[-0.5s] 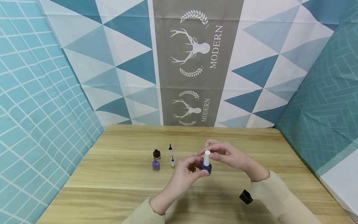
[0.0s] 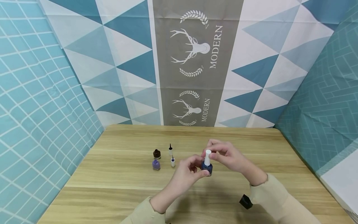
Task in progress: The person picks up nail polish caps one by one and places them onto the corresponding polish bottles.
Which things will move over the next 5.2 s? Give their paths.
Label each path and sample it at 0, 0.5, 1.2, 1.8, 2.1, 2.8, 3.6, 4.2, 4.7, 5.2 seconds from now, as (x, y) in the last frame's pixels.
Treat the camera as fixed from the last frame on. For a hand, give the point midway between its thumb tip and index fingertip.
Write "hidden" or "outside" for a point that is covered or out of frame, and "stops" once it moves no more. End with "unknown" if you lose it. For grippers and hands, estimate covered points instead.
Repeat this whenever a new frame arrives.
blue nail polish bottle with white cap: (207, 165) (207, 164) (210, 158) (223, 146) (227, 140) (232, 137) (229, 140) (227, 142) (229, 146) (229, 147)
left hand: (207, 168) (206, 167) (203, 159) (185, 156) (172, 152) (153, 153) (151, 163) (152, 165) (153, 168) (153, 168)
right hand: (203, 159) (202, 157) (207, 151) (222, 138) (227, 133) (232, 130) (228, 133) (226, 136) (227, 139) (228, 140)

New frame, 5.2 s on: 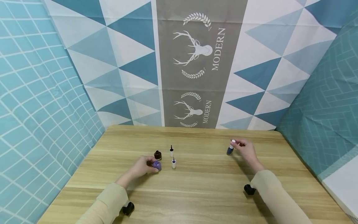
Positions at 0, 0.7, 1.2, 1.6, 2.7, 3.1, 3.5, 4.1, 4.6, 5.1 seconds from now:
right hand: (229, 142) (233, 138) (228, 135) (219, 136) (192, 149) (184, 154) (179, 159) (170, 165) stops

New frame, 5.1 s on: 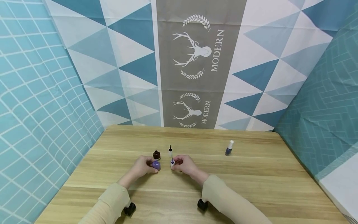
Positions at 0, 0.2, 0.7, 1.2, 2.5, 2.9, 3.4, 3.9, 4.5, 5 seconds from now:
purple nail polish bottle: (156, 165) (156, 166) (156, 165) (157, 162) (168, 154) (176, 152) (187, 153) (196, 155) (200, 159) (200, 160)
white cap with purple brush: (172, 164) (174, 164) (184, 163) (194, 161) (217, 144) (223, 137) (221, 137) (220, 140) (219, 144) (220, 146)
left hand: (154, 169) (154, 169) (154, 169) (154, 166) (165, 158) (173, 156) (185, 157) (194, 159) (199, 163) (198, 164)
right hand: (168, 167) (170, 168) (180, 167) (191, 165) (214, 148) (218, 141) (218, 140) (219, 143) (218, 146) (217, 148)

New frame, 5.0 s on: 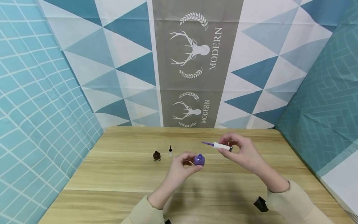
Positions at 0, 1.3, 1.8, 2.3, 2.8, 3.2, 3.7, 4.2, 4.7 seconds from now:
white cap with purple brush: (220, 146) (218, 150) (218, 151) (218, 152) (217, 153) (215, 154) (213, 156) stops
right hand: (217, 148) (214, 152) (214, 154) (213, 155) (212, 156) (211, 157) (209, 159) (206, 159) (205, 157)

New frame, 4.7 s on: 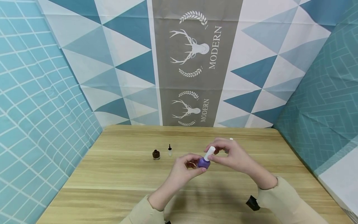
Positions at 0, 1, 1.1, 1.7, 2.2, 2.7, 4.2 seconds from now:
right hand: (204, 156) (204, 155) (204, 155) (201, 148) stops

